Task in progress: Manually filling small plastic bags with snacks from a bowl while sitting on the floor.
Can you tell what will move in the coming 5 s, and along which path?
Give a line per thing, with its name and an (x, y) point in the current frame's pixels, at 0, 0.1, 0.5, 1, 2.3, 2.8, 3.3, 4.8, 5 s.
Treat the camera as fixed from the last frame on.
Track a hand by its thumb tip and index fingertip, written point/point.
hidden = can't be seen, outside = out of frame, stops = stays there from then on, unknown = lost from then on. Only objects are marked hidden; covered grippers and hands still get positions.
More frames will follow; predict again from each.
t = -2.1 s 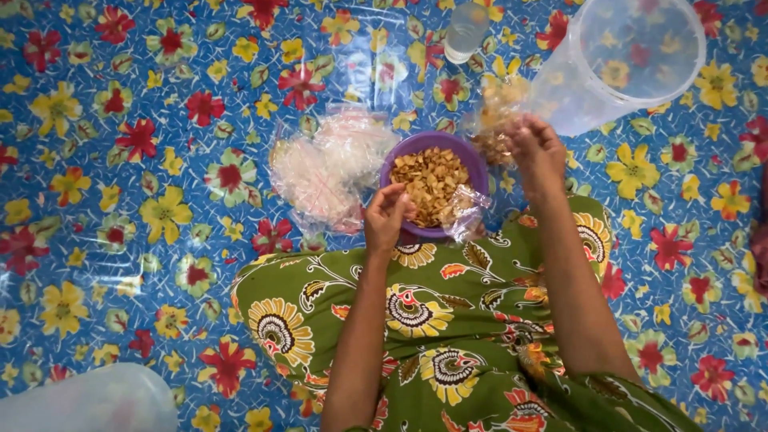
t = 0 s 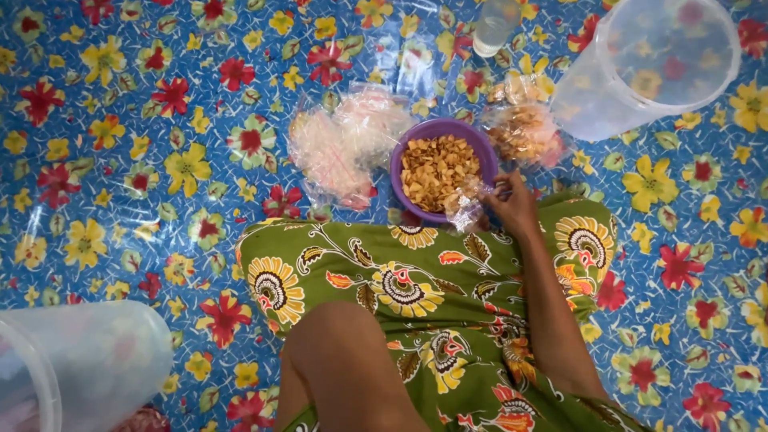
small clear plastic bag: (467, 204) (466, 203) (464, 192) (459, 193) (431, 197) (434, 202) (437, 199) (445, 204) (446, 204)
right hand: (476, 197)/(492, 181) (479, 198)/(489, 183) (484, 189)/(490, 175) (475, 199)/(477, 184) (473, 367)/(484, 353) unknown

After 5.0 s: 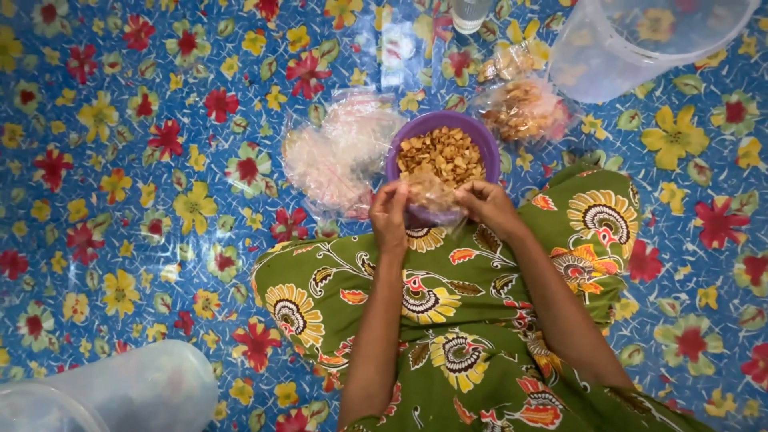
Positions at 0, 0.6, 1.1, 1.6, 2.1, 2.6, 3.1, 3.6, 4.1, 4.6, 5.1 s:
small clear plastic bag: (433, 197) (452, 193) (444, 214) (432, 192) (436, 197) (434, 195) (433, 201) (437, 197) (436, 191) (443, 193) (428, 182)
left hand: (405, 185)/(406, 183) (355, 195)/(355, 191) (441, 211)/(423, 177) (413, 191)/(393, 171) (437, 199)/(429, 193) (436, 202)/(433, 199) (434, 209)/(431, 206) (424, 198)/(415, 178) (425, 199)/(411, 177) (445, 208)/(437, 194) (425, 192)/(419, 184)
right hand: (457, 195)/(459, 197) (474, 182)/(473, 184) (454, 199)/(454, 198) (458, 195)/(455, 188) (450, 202)/(451, 197) (446, 207)/(450, 204) (454, 204)/(447, 208) (460, 201)/(455, 199) (463, 197)/(459, 192) (460, 202)/(454, 200) (470, 198)/(466, 178)

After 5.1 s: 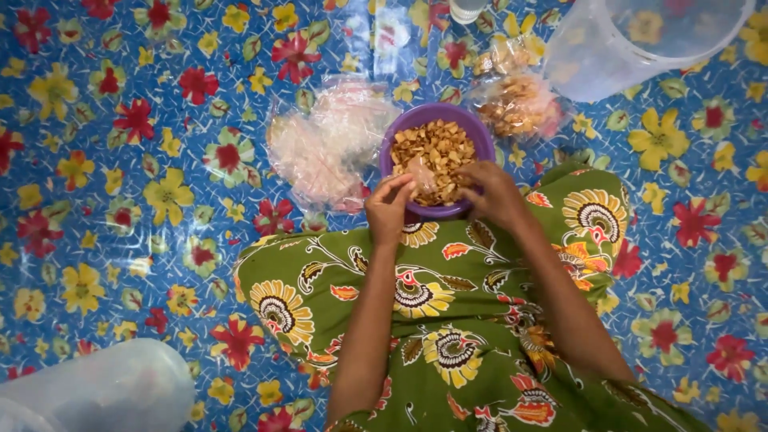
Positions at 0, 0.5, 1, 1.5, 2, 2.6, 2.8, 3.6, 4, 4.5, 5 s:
small clear plastic bag: (421, 176) (420, 180) (419, 181) (421, 181) (422, 177) (432, 182) (434, 182) (435, 189) (436, 189) (431, 180) (429, 177)
left hand: (418, 186)/(412, 178) (419, 189)/(412, 181) (418, 193)/(410, 183) (417, 192)/(409, 182) (420, 189)/(413, 180) (429, 189)/(423, 180) (429, 190)/(424, 181) (441, 201)/(432, 184) (442, 202)/(433, 184) (437, 197)/(424, 170) (440, 194)/(424, 166)
right hand: (460, 193)/(457, 173) (446, 192)/(443, 174) (451, 187)/(452, 174) (449, 183)/(452, 175) (449, 173)/(454, 168) (457, 173)/(457, 174) (458, 174)/(460, 176) (455, 185)/(458, 186) (456, 187)/(458, 186) (445, 182)/(444, 168) (440, 179)/(444, 158)

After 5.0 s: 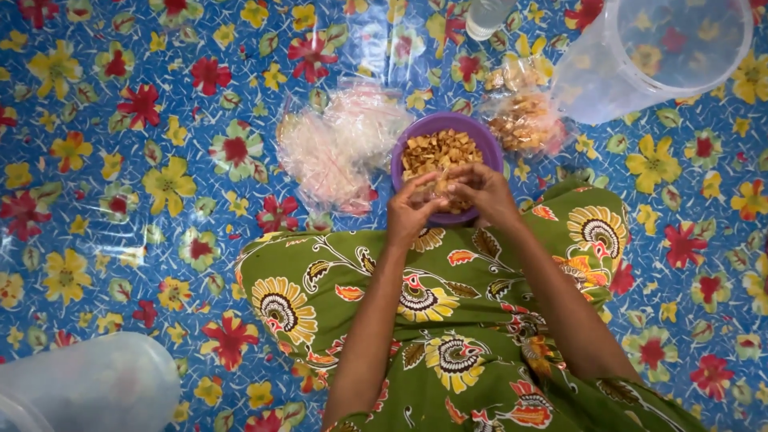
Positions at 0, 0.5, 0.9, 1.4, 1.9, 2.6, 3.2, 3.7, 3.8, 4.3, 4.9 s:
small clear plastic bag: (439, 188) (435, 189) (432, 191) (431, 195) (434, 197) (441, 198) (445, 192) (450, 191) (447, 192) (414, 174) (429, 179)
left hand: (449, 206)/(436, 178) (451, 202)/(433, 167) (448, 205)/(422, 165) (436, 207)/(417, 167) (428, 203)/(406, 165) (437, 195)/(434, 184) (439, 197)/(433, 177) (444, 205)/(437, 182) (442, 205)/(434, 182) (414, 189)/(399, 169) (425, 195)/(412, 174)
right hand: (450, 192)/(453, 172) (448, 191)/(450, 178) (448, 198)/(448, 186) (447, 205)/(450, 194) (456, 204)/(457, 192) (454, 201)/(452, 194) (455, 191)/(457, 185) (458, 191)/(458, 172) (459, 191)/(462, 167) (471, 193)/(469, 181) (456, 179)/(446, 165)

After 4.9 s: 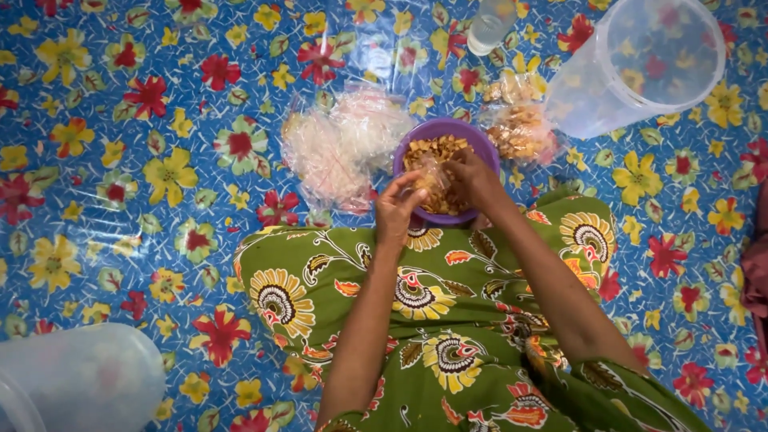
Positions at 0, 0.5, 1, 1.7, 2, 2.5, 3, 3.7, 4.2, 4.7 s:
small clear plastic bag: (430, 176) (431, 173) (433, 172) (434, 179) (435, 181) (443, 188) (441, 191) (439, 188) (437, 185) (430, 187)
golden snack piece: hidden hidden hidden (464, 171) (462, 178) (459, 184) (452, 187) hidden hidden hidden
left hand: (426, 191)/(414, 171) (428, 189)/(417, 170) (429, 187)/(418, 168) (430, 192)/(422, 174) (432, 197)/(426, 179) (438, 204)/(433, 185) (439, 203)/(435, 179) (439, 198)/(430, 172) stops
right hand: (452, 182)/(443, 168) (451, 178)/(448, 169) (453, 180)/(452, 168) (469, 176)/(470, 166) (465, 181)/(464, 172) (461, 190)/(461, 181) (455, 194)/(453, 186) (452, 187)/(450, 178) (456, 185)/(453, 170) (444, 197)/(444, 184)

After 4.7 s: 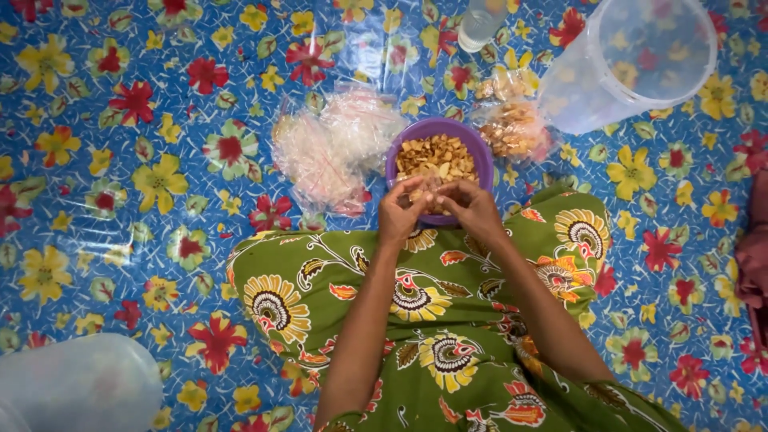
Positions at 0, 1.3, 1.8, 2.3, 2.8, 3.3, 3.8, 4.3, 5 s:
golden snack piece: hidden hidden hidden hidden (456, 176) (451, 186) (446, 188) hidden hidden
left hand: (432, 199)/(422, 179) (429, 196)/(421, 184) (423, 187)/(416, 175) (422, 190)/(414, 179) (425, 192)/(417, 180) (430, 202)/(424, 187) (438, 206)/(429, 187) stops
right hand: (439, 201)/(439, 188) (465, 192)/(456, 181) (456, 181)/(450, 171) (446, 186)/(447, 175) (457, 185)/(457, 166) (451, 196)/(453, 178) (449, 195)/(453, 177) (445, 193)/(445, 177) (441, 198)/(444, 177)

